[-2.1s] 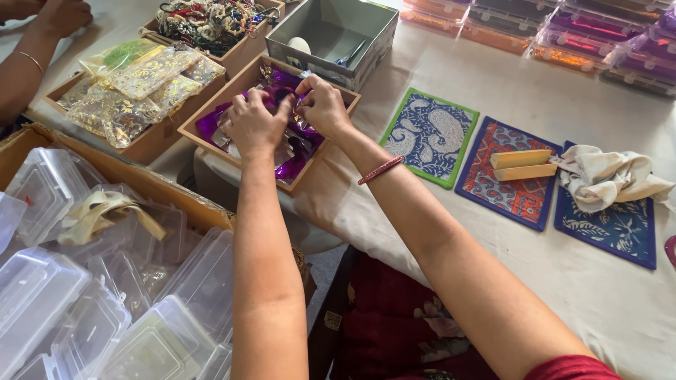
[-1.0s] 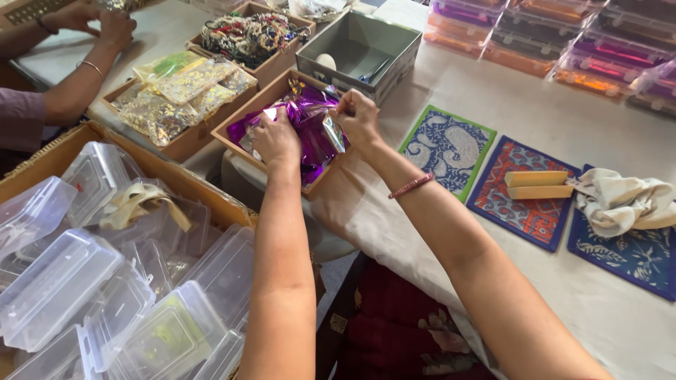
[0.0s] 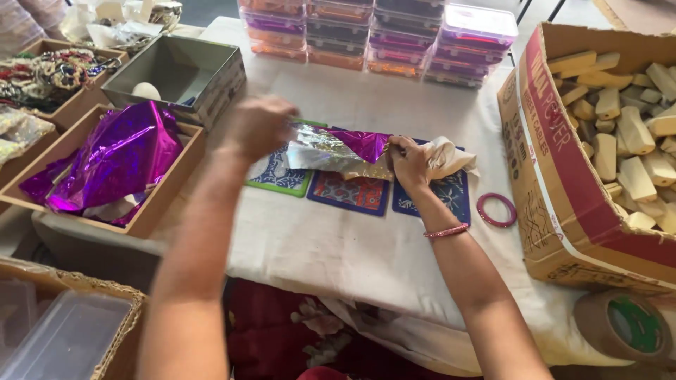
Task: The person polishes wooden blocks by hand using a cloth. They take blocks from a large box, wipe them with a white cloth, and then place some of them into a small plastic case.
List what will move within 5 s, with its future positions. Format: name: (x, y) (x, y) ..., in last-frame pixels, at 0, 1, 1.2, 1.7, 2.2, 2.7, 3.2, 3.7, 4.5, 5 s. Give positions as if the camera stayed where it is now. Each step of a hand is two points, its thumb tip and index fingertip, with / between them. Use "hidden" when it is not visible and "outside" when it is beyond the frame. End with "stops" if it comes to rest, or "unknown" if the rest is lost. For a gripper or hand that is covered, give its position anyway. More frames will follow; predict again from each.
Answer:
purple and silver foil sheet: (340, 150) (344, 157) (356, 175) (378, 189) (359, 190) (360, 190) (363, 168) (356, 157) (360, 143) (355, 141)
pair of pale wooden blocks: (370, 155) (389, 155) (396, 146) (356, 147) (358, 160) (359, 169) (359, 179) (360, 170) (359, 166) hidden
left hand: (287, 116)/(294, 118) (356, 155)/(352, 154) (367, 162)/(357, 155) (378, 185)/(383, 161) (352, 194)/(344, 133) (347, 181)/(355, 160) (346, 190)/(357, 168) (352, 181)/(359, 160) (356, 186)/(361, 161) (361, 177)/(367, 169)
right hand: (391, 145)/(389, 139) (389, 170)/(401, 151) (396, 162)/(408, 138) (351, 170)/(358, 142) (361, 178)/(364, 148) (377, 167)/(386, 145) (377, 158)/(381, 147) (370, 191)/(376, 162) (374, 177)/(376, 173) (374, 172)/(380, 166)

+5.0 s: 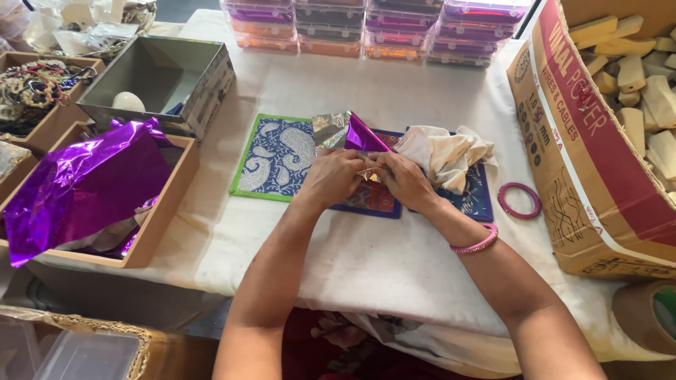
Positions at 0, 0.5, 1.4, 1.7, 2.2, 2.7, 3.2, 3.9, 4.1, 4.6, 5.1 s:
purple and silver foil sheet: (352, 139) (358, 151) (361, 160) (355, 150) (357, 152) (353, 152) (361, 159) (354, 154) (353, 152) (364, 153) (364, 153)
left hand: (361, 177)/(367, 168) (356, 166)/(357, 157) (353, 161)/(350, 150) (355, 162)/(351, 158) (349, 158)/(349, 152) (349, 161)/(354, 156) (352, 163)/(352, 154) (366, 182)/(360, 173) (357, 181)/(361, 168) (360, 180)/(367, 161) (362, 176)/(365, 157)
right hand: (375, 171)/(380, 164) (381, 165)/(380, 158) (380, 161)/(385, 154) (381, 159)/(375, 150) (378, 156)/(384, 155) (388, 162)/(380, 147) (365, 185)/(361, 166) (372, 182)/(370, 167) (370, 180)/(368, 162) (377, 149)/(376, 129) (389, 139)/(389, 131)

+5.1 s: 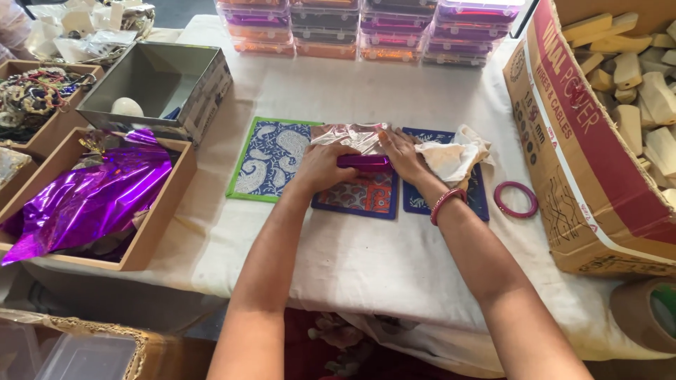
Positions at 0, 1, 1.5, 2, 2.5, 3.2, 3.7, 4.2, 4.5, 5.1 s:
purple and silver foil sheet: (357, 150) (361, 148) (370, 163) (372, 162) (370, 163) (364, 159) (357, 156) (356, 159) (352, 158) (350, 144)
left hand: (356, 173)/(358, 154) (358, 162)/(354, 142) (358, 160)/(355, 157) (358, 158)/(355, 157) (358, 158)/(357, 153) (359, 164)/(327, 120) (349, 153)/(342, 147) (349, 150)/(342, 146) (347, 150)/(345, 145) (336, 141)/(340, 137)
right hand: (382, 136)/(382, 129) (371, 154)/(366, 144) (371, 138)/(376, 129) (377, 133)/(376, 128) (369, 150)/(379, 146) (368, 158)/(366, 139) (361, 151)/(359, 125) (366, 151)/(374, 142) (359, 171)/(357, 140) (375, 163)/(362, 135)

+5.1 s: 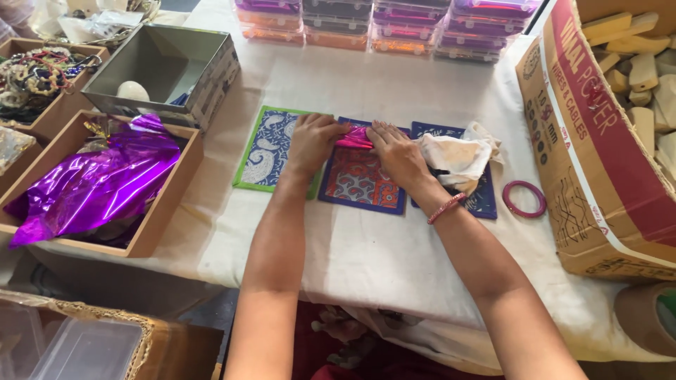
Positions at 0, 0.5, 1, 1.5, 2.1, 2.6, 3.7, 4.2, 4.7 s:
purple and silver foil sheet: (356, 137) (369, 142) (378, 134) (374, 136) (369, 138) (368, 142) (365, 142) (362, 141) (370, 127)
left hand: (342, 134)/(347, 130) (362, 147)/(370, 127) (358, 146)/(360, 127) (359, 143)/(364, 126) (366, 154)/(363, 122) (363, 151)/(363, 134) unknown
right hand: (380, 158)/(369, 129) (380, 148)/(374, 130) (402, 127)/(414, 135) (381, 146)/(372, 120) (384, 144)/(373, 122) (379, 149)/(369, 128) (389, 147)/(379, 136) (394, 150)/(380, 136) (397, 139)/(387, 127)

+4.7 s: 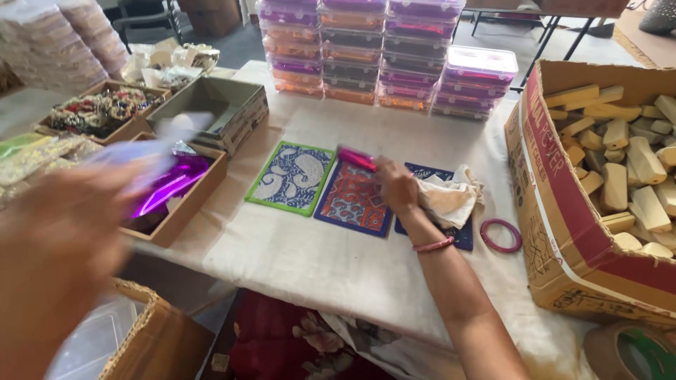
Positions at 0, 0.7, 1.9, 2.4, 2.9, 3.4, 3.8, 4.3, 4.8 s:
purple and silver foil sheet: (359, 159) (421, 137) (356, 162) (370, 179) (374, 178) (372, 175) (372, 177) (369, 171) (370, 172)
clear hinged plastic case: hidden (348, 177) (362, 184) (370, 180) stops
right hand: (382, 171)/(374, 160) (420, 154)/(430, 143) (378, 168)/(366, 153) (374, 181)/(367, 170) (374, 174)/(386, 172) (383, 175)/(392, 169) (385, 189)/(391, 168) (368, 183)/(388, 165) (371, 180)/(389, 158)

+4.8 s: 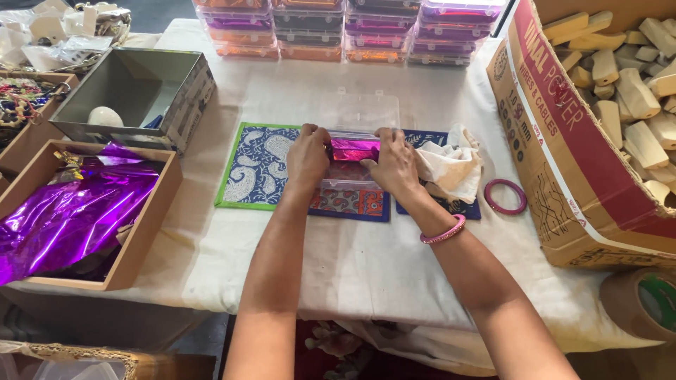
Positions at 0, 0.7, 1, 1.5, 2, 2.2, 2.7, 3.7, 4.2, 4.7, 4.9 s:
purple and silver foil sheet: (354, 150) (364, 152) (358, 133) (384, 79) (358, 81) stops
clear hinged plastic case: (356, 160) (362, 159) (361, 136) (384, 82) (359, 85) stops
handful of pale wooden blocks: hidden hidden hidden hidden hidden hidden hidden hidden (646, 207) (488, 150) (407, 121)
left hand: (322, 146)/(328, 138) (328, 155)/(314, 107) (327, 143)/(310, 101) (335, 142)/(329, 117) (302, 136)/(298, 122) (313, 141)/(311, 128) (319, 145)/(319, 136) (332, 155)/(334, 147) (335, 151)/(337, 145) (338, 144)/(337, 138) (344, 122)/(362, 132)
right hand: (362, 161)/(378, 134) (341, 190)/(348, 185) (350, 163)/(346, 158) (367, 102)/(367, 94) (614, 45)/(632, 29) (625, 97)/(659, 71) (539, 153)/(548, 133) (602, 166)/(600, 131) (619, 210)/(587, 172) unknown

